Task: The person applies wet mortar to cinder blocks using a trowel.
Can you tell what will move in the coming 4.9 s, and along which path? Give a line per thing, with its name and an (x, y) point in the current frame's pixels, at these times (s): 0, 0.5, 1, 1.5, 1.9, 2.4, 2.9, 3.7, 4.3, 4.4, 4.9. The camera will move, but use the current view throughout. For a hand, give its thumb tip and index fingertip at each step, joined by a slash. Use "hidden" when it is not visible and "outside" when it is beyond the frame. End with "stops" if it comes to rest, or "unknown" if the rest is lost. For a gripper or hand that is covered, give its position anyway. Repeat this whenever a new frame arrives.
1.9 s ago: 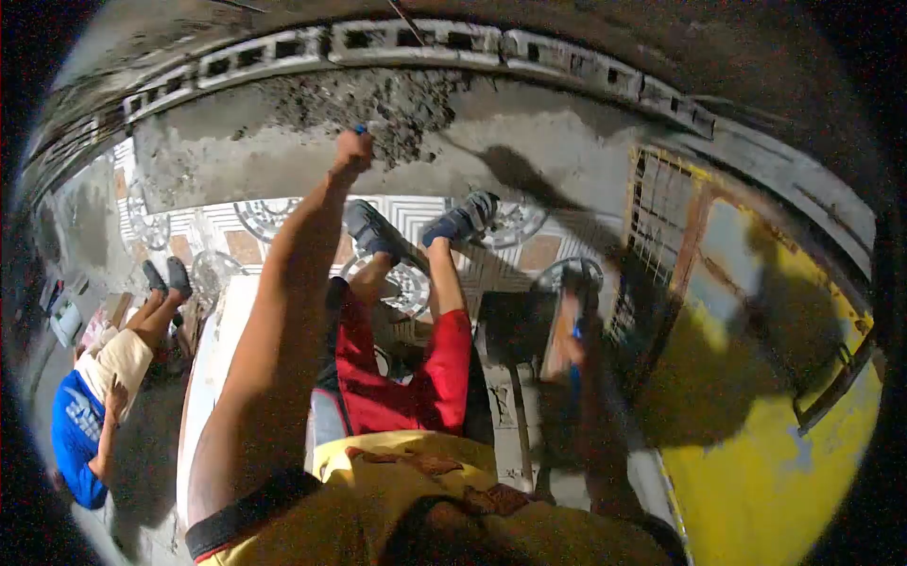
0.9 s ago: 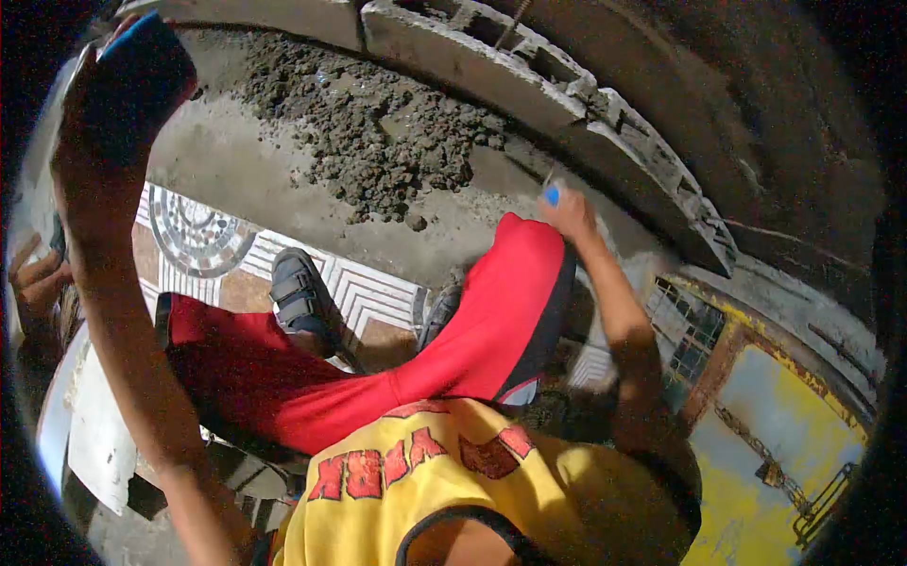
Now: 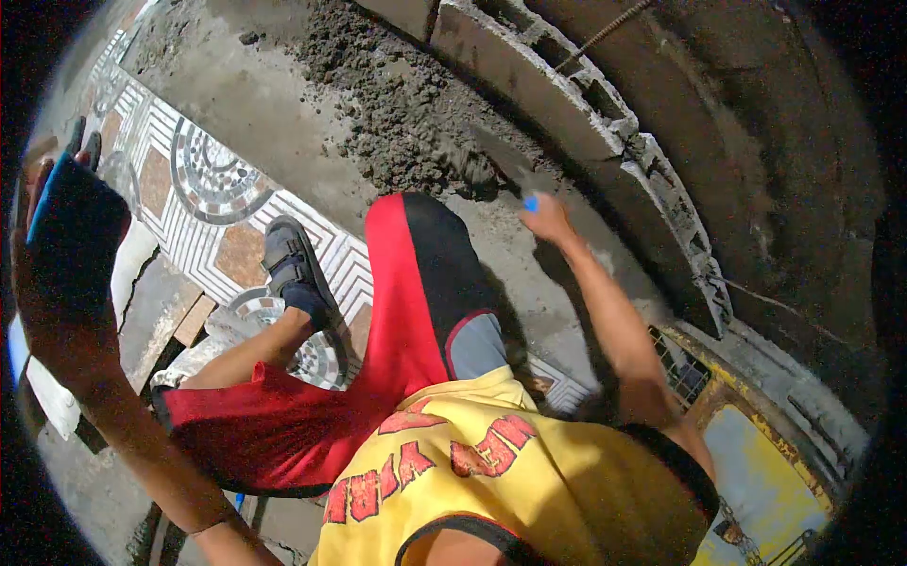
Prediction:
steel trowel with blue handle: (517, 177) (459, 145) (525, 202) (469, 94) (495, 135) (552, 178) (532, 229) (465, 244) (484, 244) (462, 209) (470, 111)
blue plastic hand float: (77, 226) (95, 168) (77, 183) (101, 202) (84, 204) (116, 145) (117, 126) (453, 160) (440, 59) (437, 35) outside
right hand: (519, 211)/(528, 206) (450, 160)/(458, 161) (493, 211)/(499, 219) (469, 121)/(483, 110) (506, 158)/(516, 151) (543, 202)/(555, 200) (519, 240)/(526, 246) (459, 258)/(479, 260) (478, 246)/(489, 239) (454, 211)/(465, 205) (468, 142)/(489, 129)

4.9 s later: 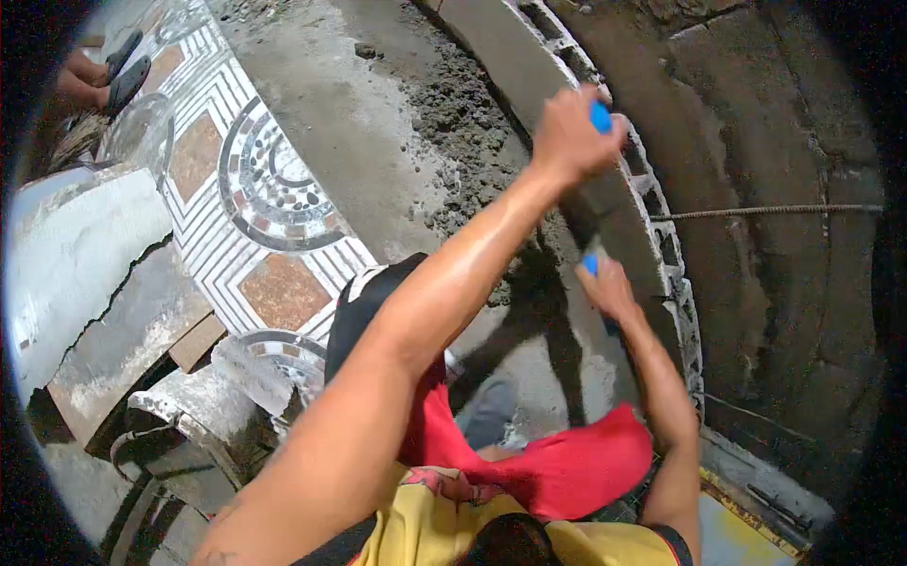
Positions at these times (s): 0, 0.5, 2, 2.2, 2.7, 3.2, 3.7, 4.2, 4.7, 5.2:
steel trowel with blue handle: (585, 238) (464, 52) (459, 169) (387, 190) (544, 287) (549, 262) (561, 198) (579, 228) (552, 284) (566, 277)
blue plastic hand float: (597, 117) (380, 21) (407, 21) (424, 35) (449, 52) (473, 70) (496, 90) (505, 76) (532, 109) (526, 83)
left hand: (620, 118)/(596, 99) outside outside outside (504, 11)/(496, 16) (515, 24)/(506, 26) (519, 32)/(503, 27) (526, 43)/(507, 32) (558, 62)/(544, 53) (537, 52)/(535, 44)
right hand: (579, 267)/(592, 258) (463, 70)/(473, 69) (445, 171)/(434, 178) (386, 205)/(384, 201) (556, 313)/(568, 303) (543, 279)/(543, 284) (566, 234)/(574, 225) (579, 256)/(584, 249) (543, 299)/(548, 305) (564, 305)/(570, 296)

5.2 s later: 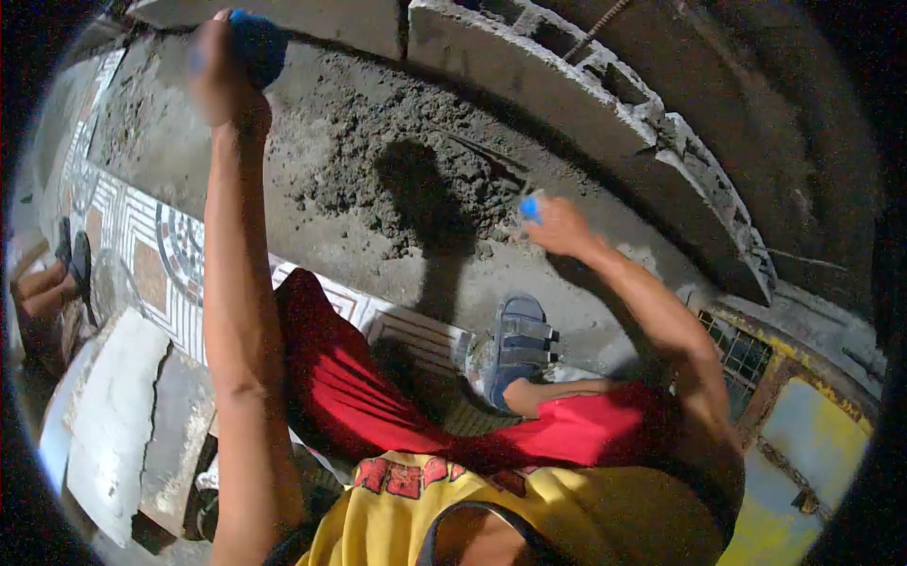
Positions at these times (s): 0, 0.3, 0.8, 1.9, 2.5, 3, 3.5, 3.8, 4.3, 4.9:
steel trowel with blue handle: (513, 181) (490, 131) (488, 185) (491, 177) outside outside outside outside (503, 12) (479, 26)
blue plastic hand float: (251, 48) (280, 39) (242, 52) (269, 42) (199, 45) (174, 64) (194, 55) (204, 47) (206, 46) (191, 57)
left hand: (221, 24)/(229, 14) (244, 16)/(255, 2) (201, 34)/(215, 14) (239, 6)/(243, 10) (151, 34)/(169, 35) (129, 61)/(148, 56) (148, 49)/(165, 48) (160, 41)/(176, 38) (160, 39)/(179, 38) (146, 54)/(162, 53)
right hand: (526, 215)/(532, 199) (508, 168)/(511, 156) (492, 207)/(503, 212) (495, 203)/(507, 207) outside outside (415, 17)/outside (461, 16)/outside (520, 61)/(541, 45) (491, 62)/(521, 56)

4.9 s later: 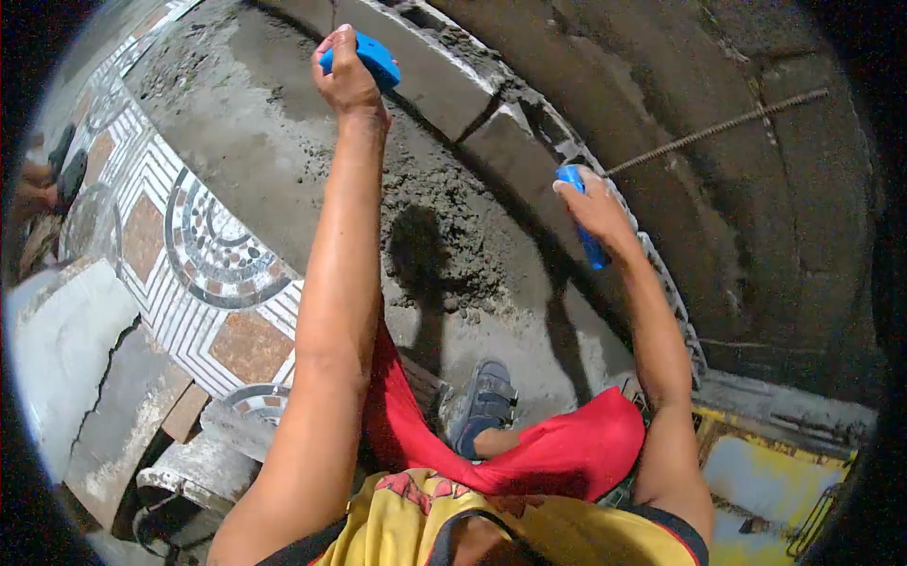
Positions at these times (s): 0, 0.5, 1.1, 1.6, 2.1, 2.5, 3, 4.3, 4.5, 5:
steel trowel with blue handle: (557, 153) (474, 85) (539, 112) (574, 151) (493, 190) (537, 281) (488, 253) (601, 273) (634, 267) (619, 178)
blue plastic hand float: (368, 59) (367, 59) (330, 64) (391, 68) (396, 75) (413, 105) (424, 105) (442, 81) (428, 79) (449, 87)
left hand: (344, 25)/(339, 33) (341, 28)/(343, 35) (298, 36)/(299, 43) (374, 34)/(368, 41) (378, 33)/(382, 40) (416, 50)/(413, 55) (429, 58)/(426, 60) (436, 46)/(428, 49) (423, 46)/(416, 49) (446, 54)/(435, 55)
right hand: (560, 181)/(571, 180) (445, 91)/(449, 105) (543, 155)/(562, 144) (579, 197)/(591, 183) (492, 220)/(500, 215) (536, 307)/(542, 307) (492, 280)/(496, 276) (618, 303)/(620, 315) (648, 293)/(644, 309) (632, 207)/(639, 211)

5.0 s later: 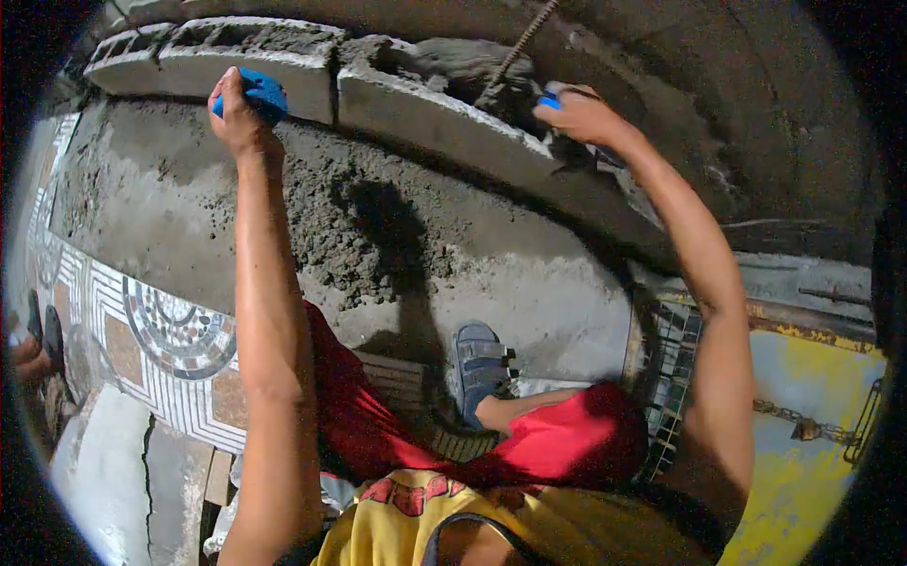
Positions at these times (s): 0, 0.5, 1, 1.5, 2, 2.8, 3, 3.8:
steel trowel with blue handle: (510, 82) (554, 123) (510, 175) (421, 102) (467, 112) (540, 135) (589, 180) (554, 89)
blue plastic hand float: (259, 95) (273, 91) (247, 98) (205, 113) (224, 107) (264, 80) (257, 87) (260, 89)
left hand: (231, 71)/(234, 73) (245, 66)/(245, 70) (218, 77)/(224, 77) (170, 98)/(181, 97) (190, 89)/(200, 89) (232, 69)/(244, 67) (230, 72)/(242, 71) (224, 65)/(233, 69)
right hand: (539, 109)/(555, 109) (575, 157)/(589, 145) (496, 224)/(511, 230) (414, 126)/(441, 120) (476, 153)/(485, 131) (554, 189)/(561, 151) (586, 228)/(597, 203) (577, 110)/(579, 98)

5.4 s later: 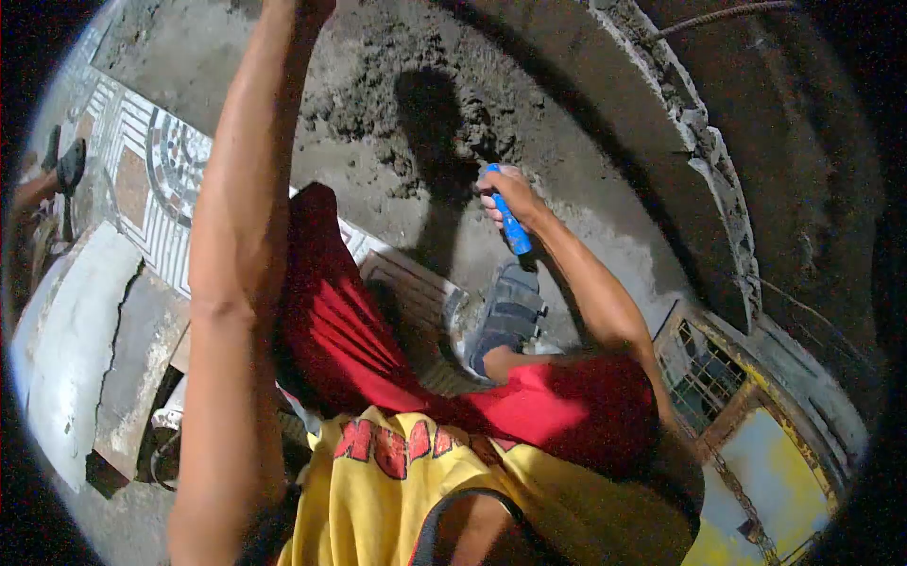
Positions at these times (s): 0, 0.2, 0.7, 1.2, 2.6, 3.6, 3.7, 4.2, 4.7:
steel trowel with blue handle: (485, 163) (492, 121) (495, 148) (570, 189) (752, 323) (779, 416) (783, 419) (783, 428) (686, 345)
blue plastic hand float: hidden hidden outside outside (311, 2) hidden hidden (310, 1) outside
right hand: (485, 180)/(489, 180) (487, 161)/(503, 151) (498, 177)/(511, 188) (566, 230)/(575, 238) (744, 310)/(746, 313) (758, 419)/(758, 428) (761, 422)/(762, 431) (758, 433)/(755, 430) (662, 363)/(669, 358)

